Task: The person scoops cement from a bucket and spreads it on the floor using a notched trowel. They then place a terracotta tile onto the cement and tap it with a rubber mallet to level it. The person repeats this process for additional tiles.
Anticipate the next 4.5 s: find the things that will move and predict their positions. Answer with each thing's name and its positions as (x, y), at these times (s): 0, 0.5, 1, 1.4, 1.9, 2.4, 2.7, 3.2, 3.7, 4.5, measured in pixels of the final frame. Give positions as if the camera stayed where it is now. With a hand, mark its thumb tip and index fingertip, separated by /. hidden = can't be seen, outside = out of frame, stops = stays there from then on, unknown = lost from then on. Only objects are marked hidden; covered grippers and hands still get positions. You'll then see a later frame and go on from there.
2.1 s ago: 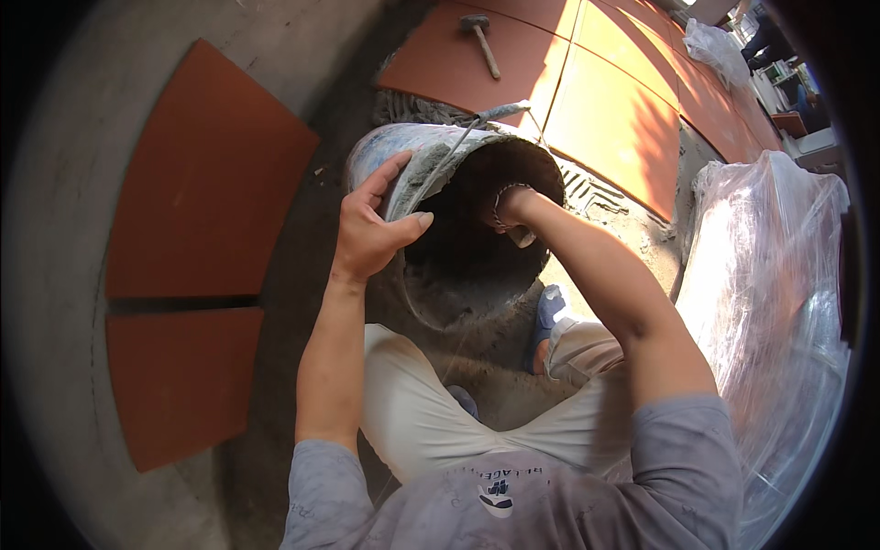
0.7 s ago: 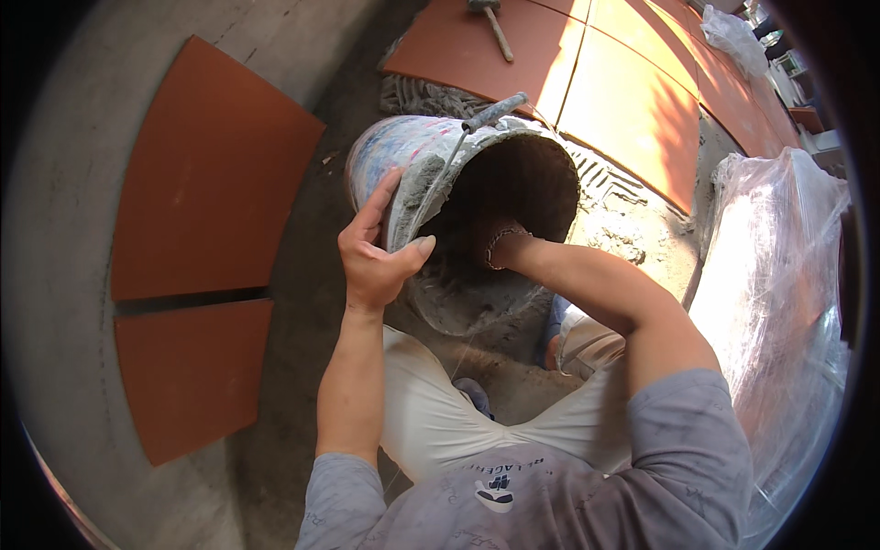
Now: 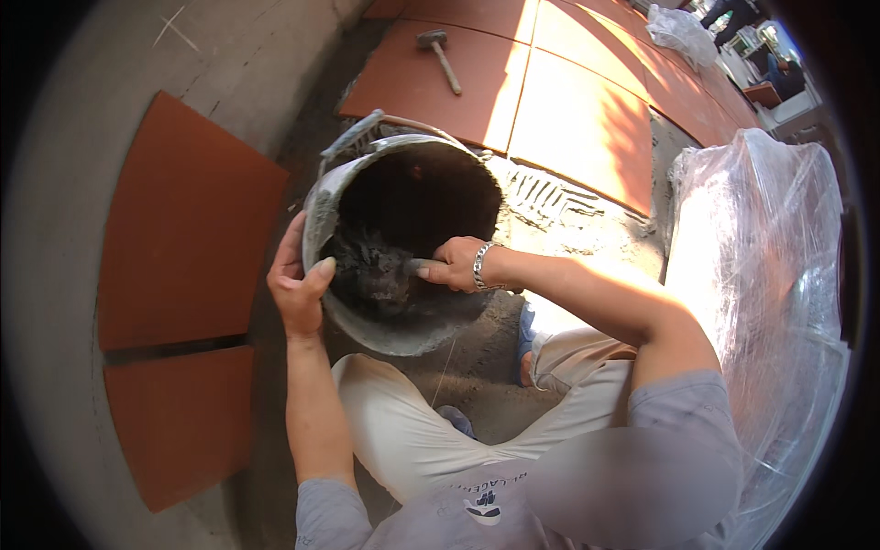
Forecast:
cement bucket with wire handle: (404, 241) (302, 224) (297, 224) (287, 231) (285, 233) (282, 234) (283, 232) (278, 236) (271, 237) (285, 235)
notched trowel with wooden handle: (399, 271) (599, 263) (628, 283) (554, 302) (552, 303) (617, 299) (545, 274) (570, 262) (631, 273) (541, 246)
left hand: (329, 261)/(305, 212) (214, 255)/(234, 242) (208, 256)/(223, 247) (201, 256)/(221, 243) (201, 255)/(222, 242) (196, 261)/(217, 247) (197, 259)/(216, 244) (195, 258)/(215, 245) (191, 259)/(212, 250) (196, 262)/(214, 253)
right hand: (421, 270)/(446, 282) (622, 291)/(632, 283) (620, 321)/(631, 319) (550, 331)/(562, 329) (547, 334)/(560, 335) (606, 310)/(612, 317) (540, 298)/(553, 298) (563, 282)/(570, 288) (622, 284)/(627, 292) (540, 275)/(554, 275)

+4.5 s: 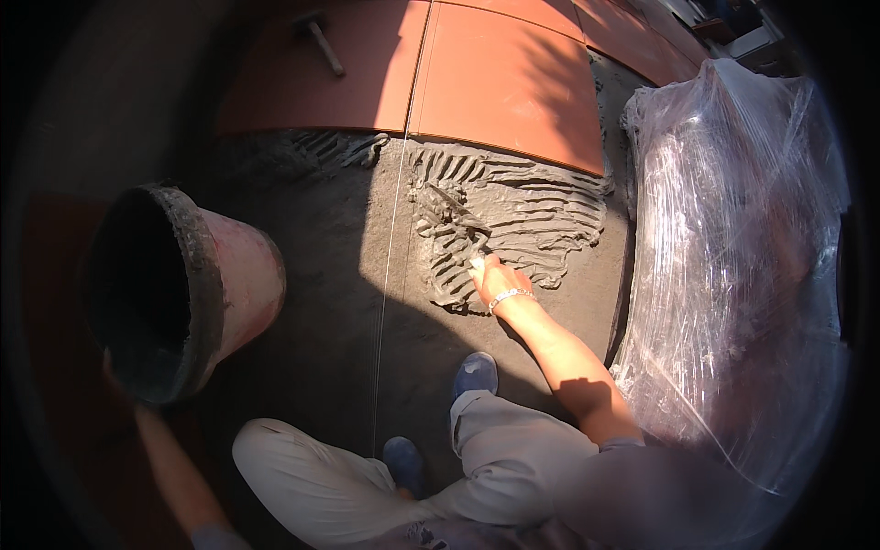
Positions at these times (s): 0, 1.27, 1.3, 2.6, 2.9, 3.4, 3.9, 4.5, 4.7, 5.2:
notched trowel with wooden handle: (470, 236) (475, 362) (473, 359) (539, 348) (563, 347) (499, 352) (569, 329) (529, 306) (523, 303) (576, 278)
right hand: (473, 274)/(493, 268) (493, 396)/(510, 387) (490, 396)/(507, 386) (528, 368)/(536, 371) (544, 369)/(547, 370) (482, 381)/(494, 386) (552, 353)/(563, 358) (505, 345)/(513, 340) (511, 340)/(518, 338) (561, 303)/(573, 303)

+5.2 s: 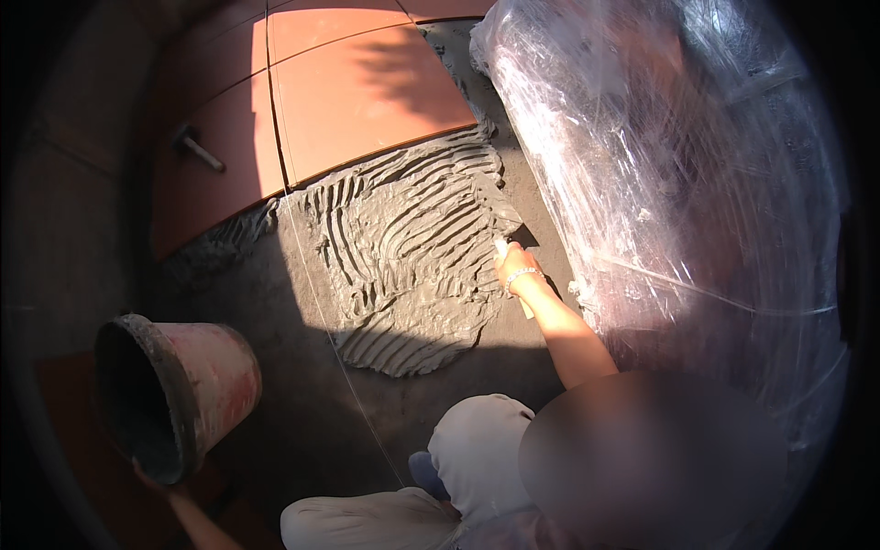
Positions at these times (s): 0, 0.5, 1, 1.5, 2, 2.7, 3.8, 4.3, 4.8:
notched trowel with wooden handle: (502, 225) (423, 223) (385, 221) (344, 201) (409, 295) (434, 353) (533, 305) (503, 272) (495, 229)
right hand: (498, 256)/(514, 250) (438, 251)/(451, 244) (393, 249)/(404, 242) (372, 232)/(381, 223) (444, 311)/(448, 304) (477, 368)/(479, 361) (520, 344)/(535, 340) (492, 310)/(504, 305) (483, 259)/(495, 258)

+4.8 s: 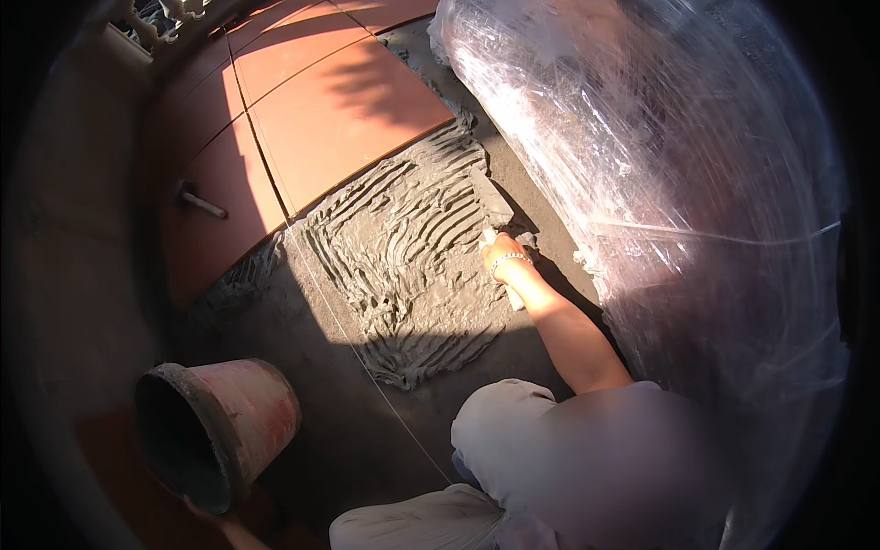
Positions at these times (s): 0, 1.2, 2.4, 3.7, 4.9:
notched trowel with wooden handle: (494, 216) (533, 276) (537, 266) (414, 275) (359, 255)
right hand: (488, 248)/(500, 244) (512, 298)/(510, 309) (543, 291)/(547, 289) (445, 293)/(447, 289) (370, 270)/(385, 258)

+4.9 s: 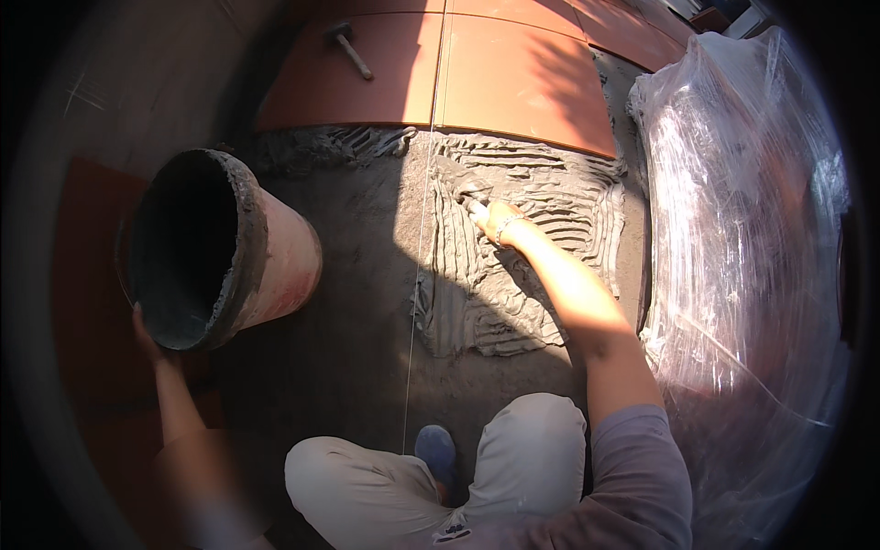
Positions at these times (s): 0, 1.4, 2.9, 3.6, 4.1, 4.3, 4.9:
notched trowel with wooden handle: (470, 201) (608, 202) (540, 221) (542, 277) (525, 328) (551, 331) (565, 344)
right hand: (473, 220)/(488, 220) (596, 232)/(606, 232) (549, 263)/(561, 256) (563, 311)/(569, 304) (527, 370)/(539, 369) (535, 367)/(547, 370) (552, 384)/(565, 385)

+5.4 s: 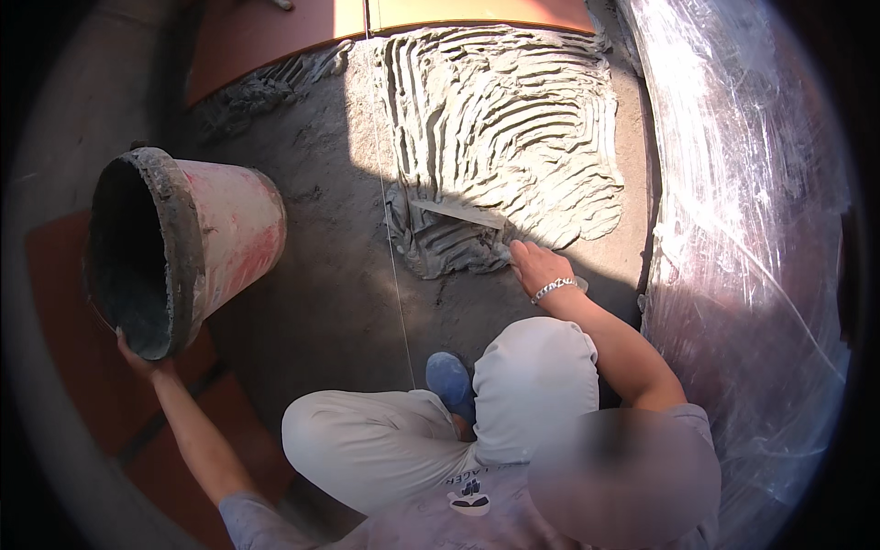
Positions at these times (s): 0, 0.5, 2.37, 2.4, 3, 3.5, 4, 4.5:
cement bucket with wire handle: (180, 247) (182, 250) (160, 252) (159, 252) stops
notched trowel with wooden handle: (484, 224) (504, 272) hidden hidden hidden (573, 367) stops
left hand: (120, 330)/(128, 309) (119, 331)/(128, 311) (140, 316)/(146, 303) (141, 316)/(146, 303) (312, 435)/(294, 418) outside (225, 537)/(213, 527) (217, 516)/(197, 509)
right hand: (517, 270)/(519, 257) (520, 329)/(530, 321) (584, 285)/(593, 283) (584, 284)/(593, 283) (630, 347)/(634, 344) (685, 377)/(685, 382) (672, 463)/(669, 460) outside

